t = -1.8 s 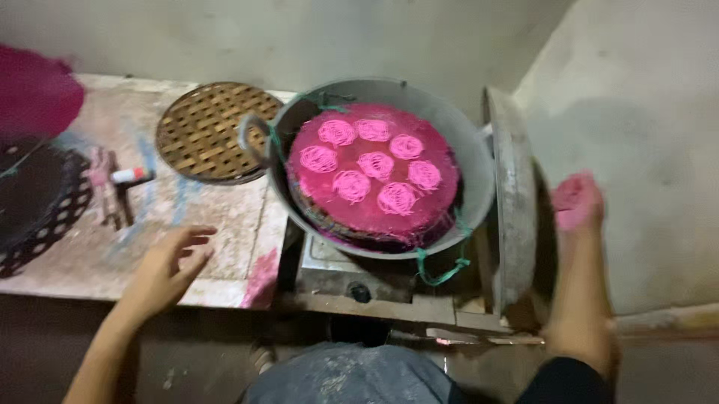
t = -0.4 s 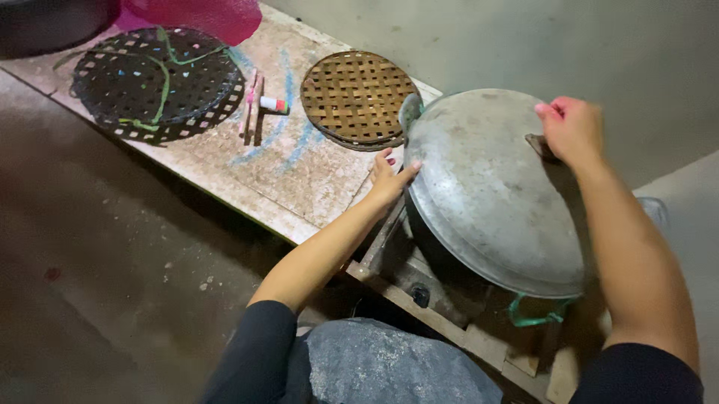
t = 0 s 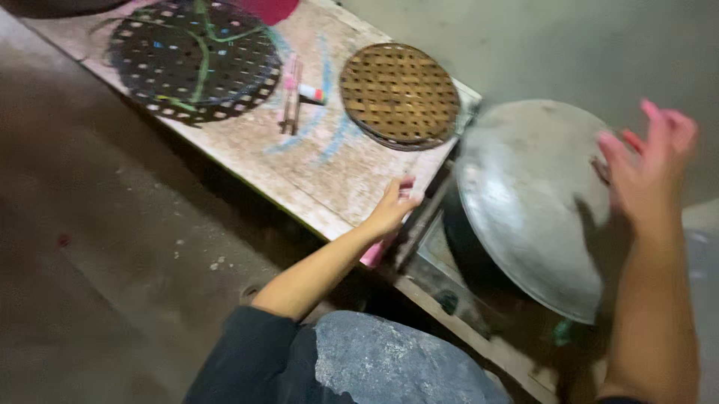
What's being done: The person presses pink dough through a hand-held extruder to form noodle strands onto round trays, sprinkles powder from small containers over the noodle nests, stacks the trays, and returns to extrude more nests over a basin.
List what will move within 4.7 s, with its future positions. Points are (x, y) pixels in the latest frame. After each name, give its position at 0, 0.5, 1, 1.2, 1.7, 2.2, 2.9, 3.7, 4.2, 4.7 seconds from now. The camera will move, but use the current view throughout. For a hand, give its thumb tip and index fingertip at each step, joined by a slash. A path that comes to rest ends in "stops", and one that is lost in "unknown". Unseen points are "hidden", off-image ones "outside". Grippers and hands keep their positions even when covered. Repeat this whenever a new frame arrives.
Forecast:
round dark pink mesh liner: (267, 8) (267, 8) (267, 8) (267, 8) (260, 1) outside (209, 74) (203, 63) stops
wooden hand-held dough extruder: (294, 95) (294, 95) (294, 95) (294, 95) (294, 95) (294, 95) (294, 95) (326, 69) outside outside
left hand: (419, 194)/(410, 175) (179, 275)/(167, 257) (133, 282)/(119, 268) (123, 242)/(107, 233) (61, 157)/(49, 146) (130, 81)/(147, 79) (174, 95)/(179, 61) (115, 27)/(122, 2) outside outside
right hand: (601, 152)/(635, 121) (282, 193)/(284, 179) (248, 75)/(247, 68) (272, 16)/(270, 17) (297, 9)/(306, 14) (227, 36)/(219, 29) (229, 137)/(231, 112) (333, 119)/(351, 112) outside outside

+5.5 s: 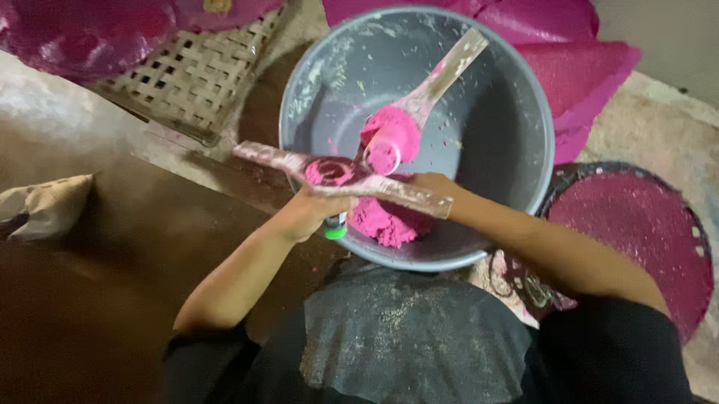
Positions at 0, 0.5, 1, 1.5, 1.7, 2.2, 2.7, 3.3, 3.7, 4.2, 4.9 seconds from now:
wooden hand-held dough extruder: (354, 168) (336, 167) (336, 112) (357, 142) (363, 134) (365, 127) (361, 136) (319, 151) (328, 144) (320, 135) (374, 160)
thin dough-smeared knife: (406, 151) (437, 112) (416, 145) (461, 136) (445, 120) (436, 117) (445, 113) (438, 207) (429, 199) (430, 228) (454, 153)
left hand: (351, 203)/(355, 191) (334, 208)/(337, 199) (353, 157)/(356, 146) (365, 162)/(362, 125) (380, 152)/(378, 121) (385, 159)/(348, 95) (383, 166)/(335, 89) (341, 177)/(327, 148) (357, 157)/(333, 128) (363, 156)/(333, 115) (402, 184)/(397, 134)
right hand: (406, 203)/(407, 195) (492, 149)/(469, 114) (434, 169)/(428, 138) (485, 149)/(462, 142) (459, 146)/(458, 118) (472, 148)/(448, 108) (465, 142)/(454, 105) (456, 211)/(445, 199) (433, 207)/(435, 203) (440, 247)/(429, 241) (439, 176)/(438, 169)

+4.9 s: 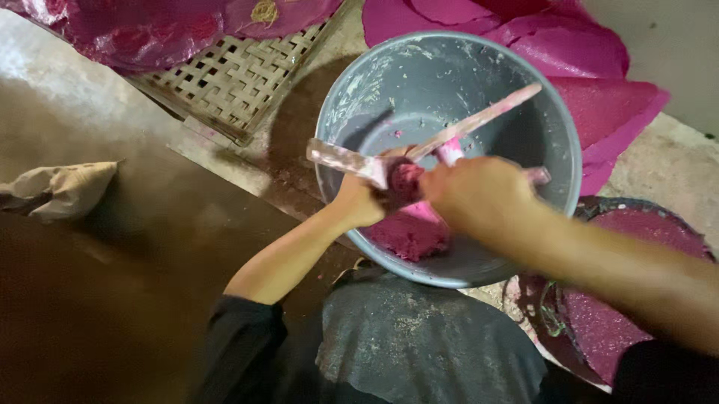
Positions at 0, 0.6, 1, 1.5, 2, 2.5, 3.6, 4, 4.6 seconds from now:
wooden hand-held dough extruder: (402, 174) (394, 172) (366, 121) (394, 165) (388, 161) (397, 143) (715, 353) outside (652, 342)
thin dough-smeared knife: (472, 176) (463, 189) (415, 166) (480, 174) (469, 182) (426, 236) stops
left hand: (418, 202)/(418, 153) (395, 194)/(400, 147) (365, 131)/(350, 92) (398, 185)/(401, 136) (388, 186)/(392, 133) (391, 191)/(401, 175) outside/(717, 350) (626, 273)/(697, 256) (581, 244)/(603, 253)
right hand: (455, 197)/(454, 190) (438, 201)/(440, 193) (432, 196)/(424, 166) (445, 193)/(441, 184) (436, 191)/(430, 174) (469, 182)/(458, 133) outside/(698, 359) outside (700, 388)/outside

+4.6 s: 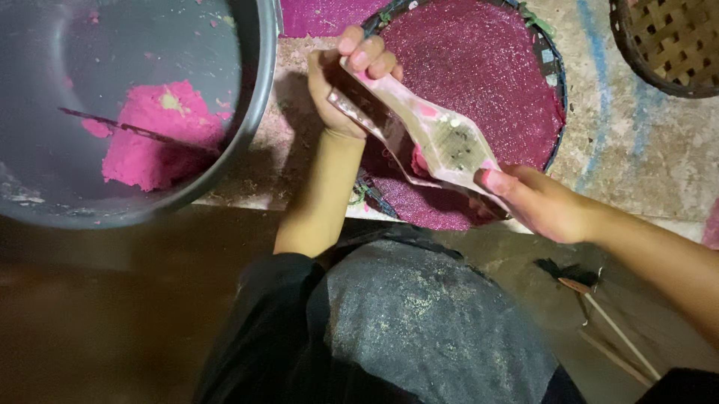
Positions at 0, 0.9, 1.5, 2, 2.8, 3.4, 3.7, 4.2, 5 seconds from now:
wooden hand-held dough extruder: (440, 146) (448, 121) (476, 114) (437, 65) (443, 41) (443, 25) (447, 73) (446, 30) outside
left hand: (317, 56)/(344, 57) (342, 17)/(394, 22) (361, 115)/(360, 84) outside outside (357, 40)/(366, 26) outside outside outside
right hand: (497, 175)/(479, 205) (505, 150)/(480, 167) (532, 145)/(492, 172) (497, 87)/(483, 136) (493, 64)/(497, 107) (495, 48)/(478, 79) (517, 88)/(477, 128) (491, 50)/(484, 91) (510, 20)/(503, 53)

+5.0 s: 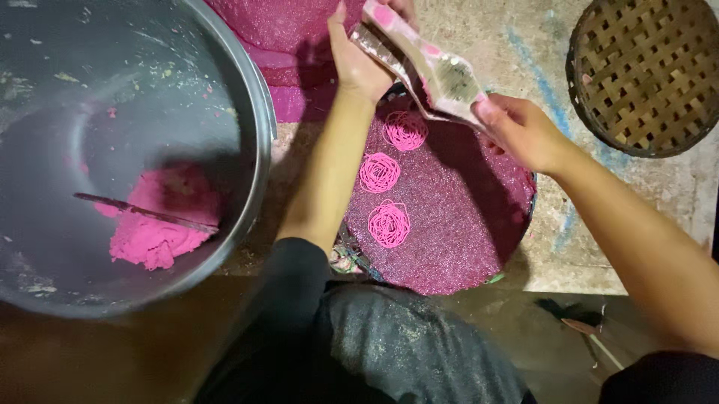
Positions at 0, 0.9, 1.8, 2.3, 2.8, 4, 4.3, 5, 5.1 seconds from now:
wooden hand-held dough extruder: (444, 84) (485, 104) (490, 94) (497, 72) (438, 71) (50, 156) (11, 168) outside outside
thin dough-smeared knife: (146, 212) (146, 212) (146, 212) (146, 212) (146, 212) (146, 212) (206, 173) (202, 189) (200, 193)
left hand: (347, 7)/(386, 11) (394, 7)/(425, 30) (409, 14)/(425, 33) (434, 39)/(456, 73) (417, 127)/(420, 65) (91, 190)/(98, 175) (48, 170)/(14, 151) (16, 176)/outside (26, 177)/outside
right hand: (482, 106)/(480, 128) (526, 121)/(511, 150) (523, 114)/(521, 136) (528, 102)/(524, 127) (495, 148)/(491, 121) (187, 156)/(171, 133) (228, 181)/(237, 171) (238, 197)/(241, 193) (238, 205)/(235, 200)

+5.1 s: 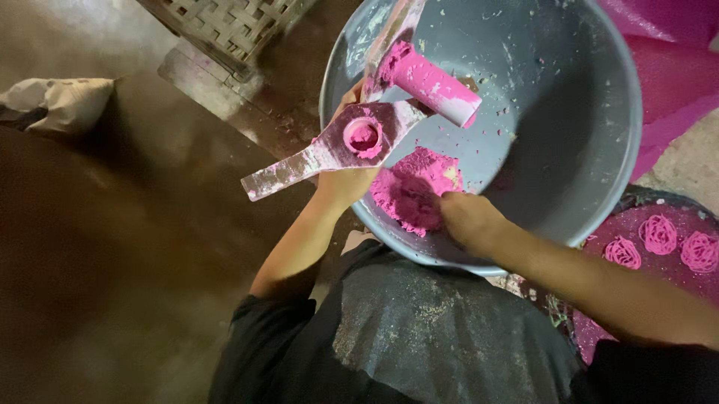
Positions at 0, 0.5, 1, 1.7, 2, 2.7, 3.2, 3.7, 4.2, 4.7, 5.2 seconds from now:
wooden hand-held dough extruder: (366, 126) (405, 131) (392, 115) (420, 130) (378, 93) (385, 71) (410, 135) (390, 113) (502, 170) (454, 160) (432, 162)
thin dough-smeared knife: (436, 200) (531, 178) (534, 159) (537, 164) (515, 139) (453, 151) (528, 173) (509, 147) (496, 186) (480, 237) hidden
left hand: (393, 138)/(379, 104) (412, 143)/(415, 85) (416, 147)/(418, 124) (422, 162)/(438, 101) (404, 121)/(397, 58) (394, 90)/(378, 8) (417, 163)/(421, 116) (393, 135)/(395, 100) (444, 206)/(467, 184) (441, 168)/(437, 127) (438, 187)/(449, 152)
right hand: (453, 224)/(446, 217) (563, 189)/(535, 175) (579, 183)/(563, 164) (520, 187)/(513, 168) (534, 179)/(523, 140) (478, 176)/(469, 146) (522, 184)/(509, 168) (544, 172)/(527, 146) (592, 151)/(555, 71) (526, 228)/(628, 215) (483, 199)/(510, 111)

